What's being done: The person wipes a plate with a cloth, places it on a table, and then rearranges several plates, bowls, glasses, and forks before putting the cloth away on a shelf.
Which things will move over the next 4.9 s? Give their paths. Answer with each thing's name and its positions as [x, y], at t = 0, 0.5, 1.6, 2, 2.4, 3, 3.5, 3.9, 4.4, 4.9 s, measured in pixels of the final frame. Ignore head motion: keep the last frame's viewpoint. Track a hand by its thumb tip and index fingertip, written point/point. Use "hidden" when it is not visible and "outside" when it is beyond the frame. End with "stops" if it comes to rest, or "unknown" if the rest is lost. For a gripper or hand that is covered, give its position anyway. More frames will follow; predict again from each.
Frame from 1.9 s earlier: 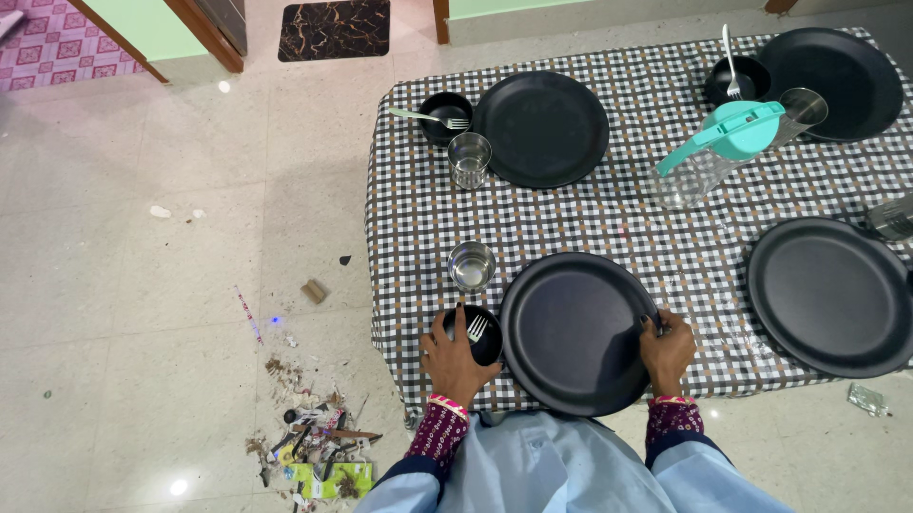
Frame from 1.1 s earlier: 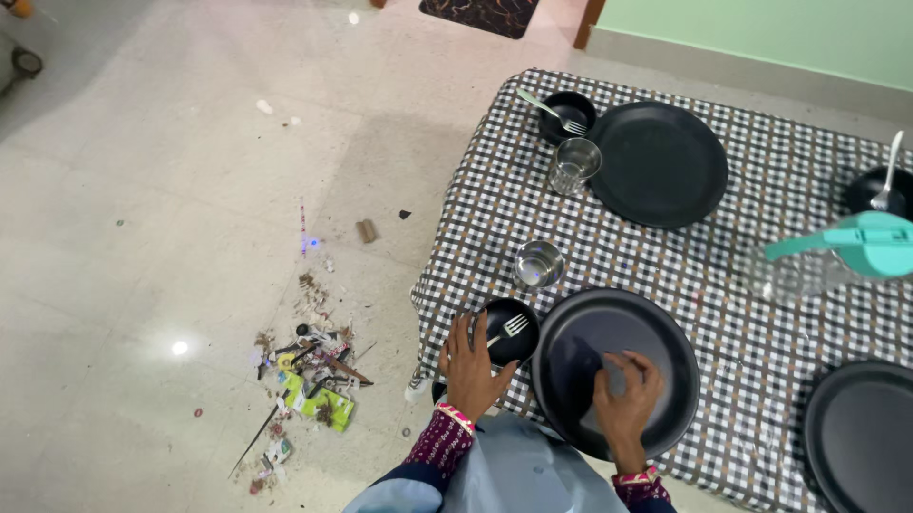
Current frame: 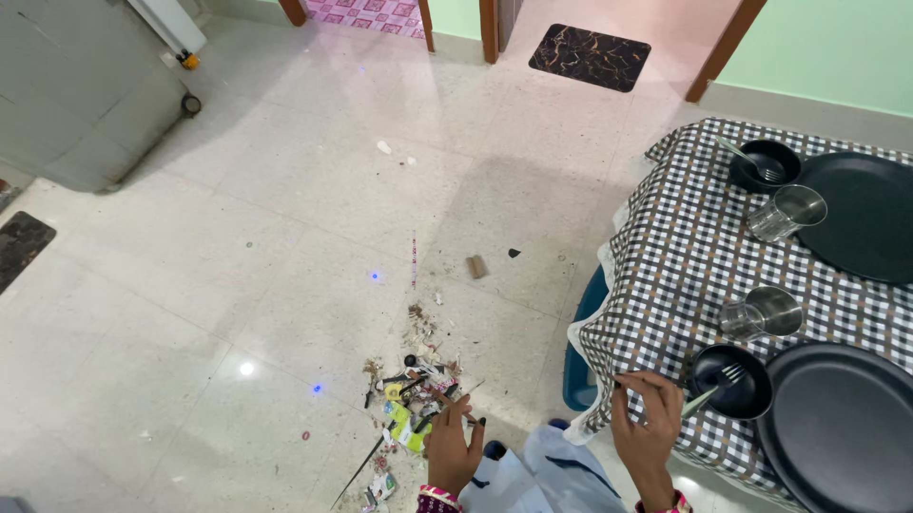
small black bowl: [765, 167] [765, 167] [765, 167] [765, 167] [765, 167] [765, 167] [765, 167] [771, 166] [769, 164] [781, 154]
left hand: [480, 425]/[464, 396] [490, 359]/[493, 345] [600, 47]/[589, 61] [718, 17]/[713, 23] [808, 2]/[810, 9] [849, 85]/[840, 96] outside [906, 175]/outside [899, 176]/outside [907, 166]/outside
right hand: [617, 386]/[619, 376] [570, 307]/[572, 298] [646, 62]/[642, 64] [726, 40]/[715, 48] [866, 3]/[869, 8] [866, 78]/[875, 84] [819, 99]/[806, 109] [815, 133]/[793, 150] [789, 121]/[802, 168] [834, 145]/[762, 146]

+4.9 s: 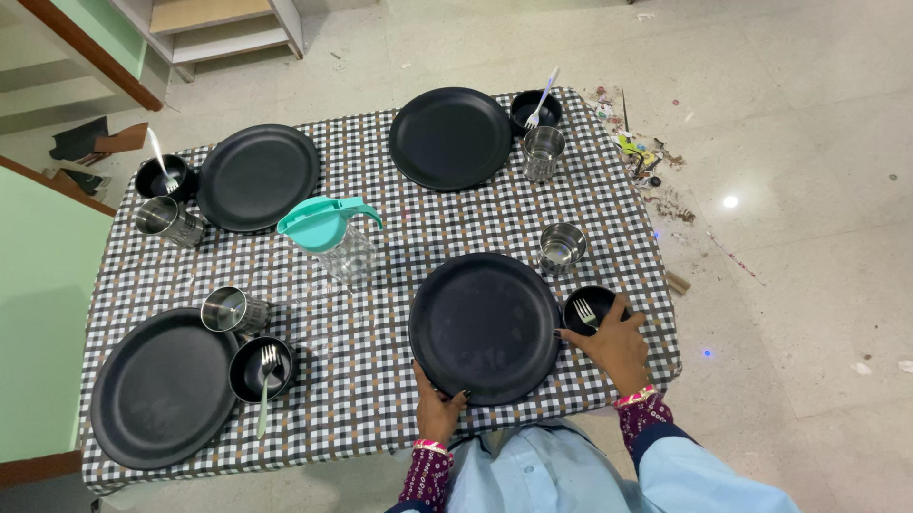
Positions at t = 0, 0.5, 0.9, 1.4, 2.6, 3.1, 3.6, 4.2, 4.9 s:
left hand: [463, 394]/[410, 362] [459, 405]/[406, 370] [458, 409]/[404, 374] [456, 408]/[405, 371] [455, 412]/[407, 384] [410, 469]/[363, 467] [222, 510]/[209, 509] [128, 451]/[80, 465] [124, 455]/[66, 441]
right hand: [560, 335]/[626, 293] [557, 333]/[628, 301] [562, 332]/[626, 293] [536, 259]/[557, 216] [513, 278]/[529, 235] [429, 357]/[430, 319] [289, 427]/[291, 391] [216, 415]/[227, 344] [215, 405]/[229, 336]

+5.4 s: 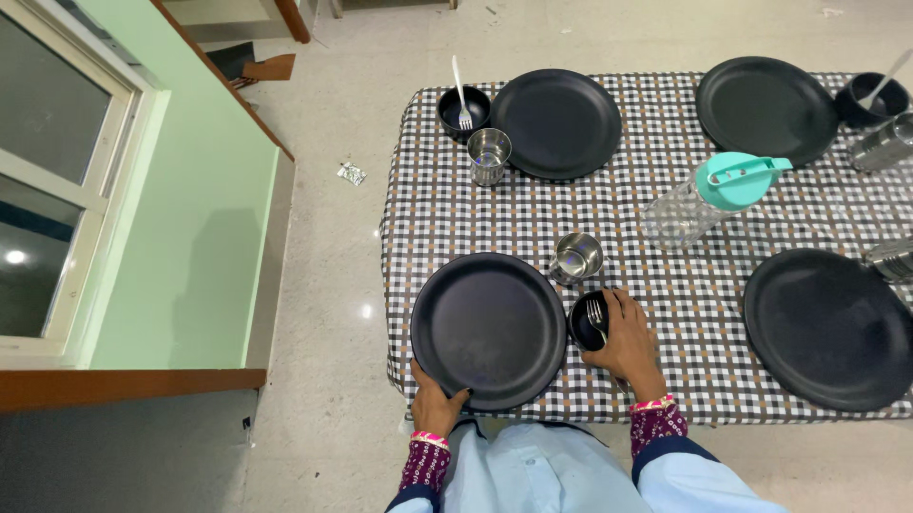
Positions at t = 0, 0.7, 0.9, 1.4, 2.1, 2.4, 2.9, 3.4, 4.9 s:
large black plate: [489, 331] [488, 334] [486, 336] [488, 336] [500, 344] [519, 351] [510, 354] [515, 358] [516, 344]
small black bowl: [596, 321] [596, 325] [596, 324] [597, 324] [622, 335] [640, 340] [554, 345] [441, 343] [416, 343]
steel fork: [599, 325] [599, 328] [599, 328] [600, 329] [627, 344] [646, 350] [560, 349] [459, 356] [435, 351]
left hand: [465, 394]/[408, 358] [465, 398]/[405, 357] [465, 401]/[405, 363] [465, 400]/[406, 363] [479, 411]/[419, 372] [496, 432]/[440, 387] [481, 390]/[439, 367] [413, 360]/[409, 349] [388, 357]/[385, 345]
right hand: [586, 360]/[608, 291] [586, 367]/[607, 295] [587, 365]/[607, 296] [587, 366]/[607, 296] [611, 376]/[635, 310] [626, 378]/[660, 311] [550, 388]/[557, 306] [492, 321]/[511, 267] [547, 295]/[563, 267]

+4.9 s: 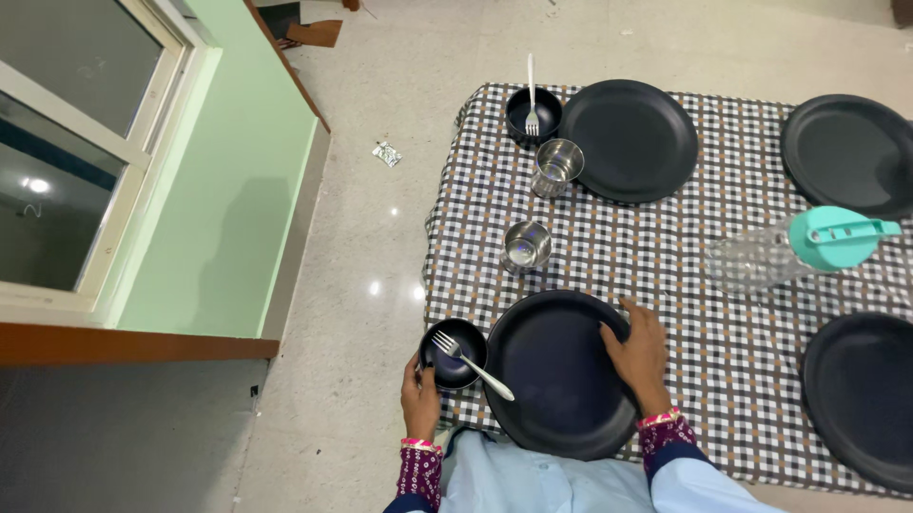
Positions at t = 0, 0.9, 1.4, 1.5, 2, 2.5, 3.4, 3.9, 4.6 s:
large black plate: [564, 373] [610, 377] [624, 373] [624, 374] [625, 372] [627, 375] [628, 372] [639, 377] [639, 377]
small black bowl: [452, 353] [502, 361] [511, 365] [511, 366] [519, 364] stops
steel fork: [471, 363] [510, 380] [516, 388] [515, 388] [525, 385] stops
left hand: [428, 368]/[424, 354] [474, 365]/[468, 355] [484, 364]/[475, 354] [484, 366]/[475, 355] [491, 368]/[486, 354] [491, 368]/[485, 350] [491, 367]/[480, 348] [536, 411]/[471, 349] [522, 409]/[480, 350]
right hand: [603, 327]/[624, 300] [685, 381]/[700, 367] [699, 374]/[714, 362] [701, 375]/[715, 361] [703, 375]/[718, 363] [705, 384]/[721, 373] [703, 381]/[722, 371] [562, 291]/[577, 255] [521, 281]/[527, 227]

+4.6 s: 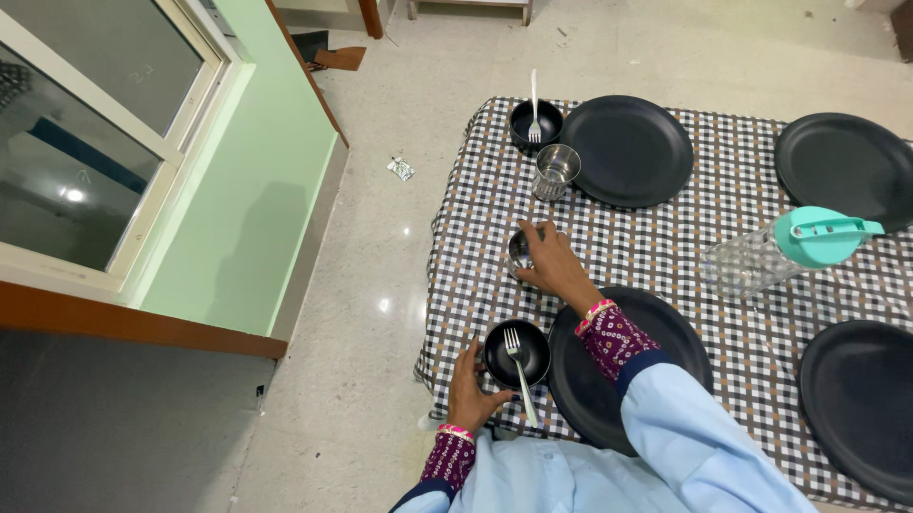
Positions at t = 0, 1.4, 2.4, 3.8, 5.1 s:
steel glass: [524, 251] [539, 295] stops
left hand: [513, 397]/[475, 338] [515, 396]/[481, 333] [474, 420]/[480, 406] [329, 472]/[340, 445] [315, 95]/[334, 98]
right hand: [516, 273]/[523, 222] [542, 320]/[537, 264] [555, 448]/[563, 425] outside/[257, 488] [324, 107]/[313, 103]

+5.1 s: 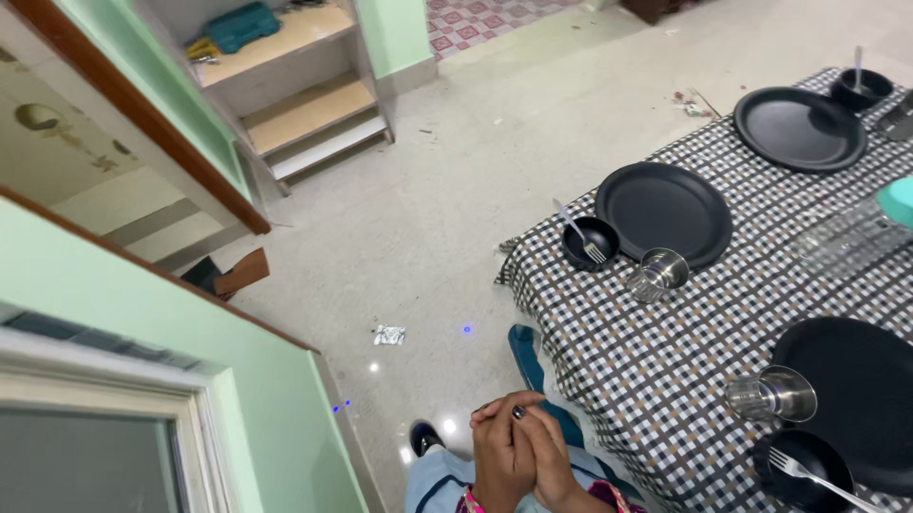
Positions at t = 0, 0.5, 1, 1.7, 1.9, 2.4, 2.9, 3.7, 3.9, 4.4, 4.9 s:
left hand: [521, 413]/[539, 398] [458, 222]/[467, 213] [485, 121]/[492, 137] [561, 5]/[566, 2] outside outside outside outside outside outside outside
right hand: [520, 411]/[491, 412] [420, 238]/[431, 219] [487, 133]/[479, 135] [551, 25]/[548, 30] outside outside outside outside outside outside outside

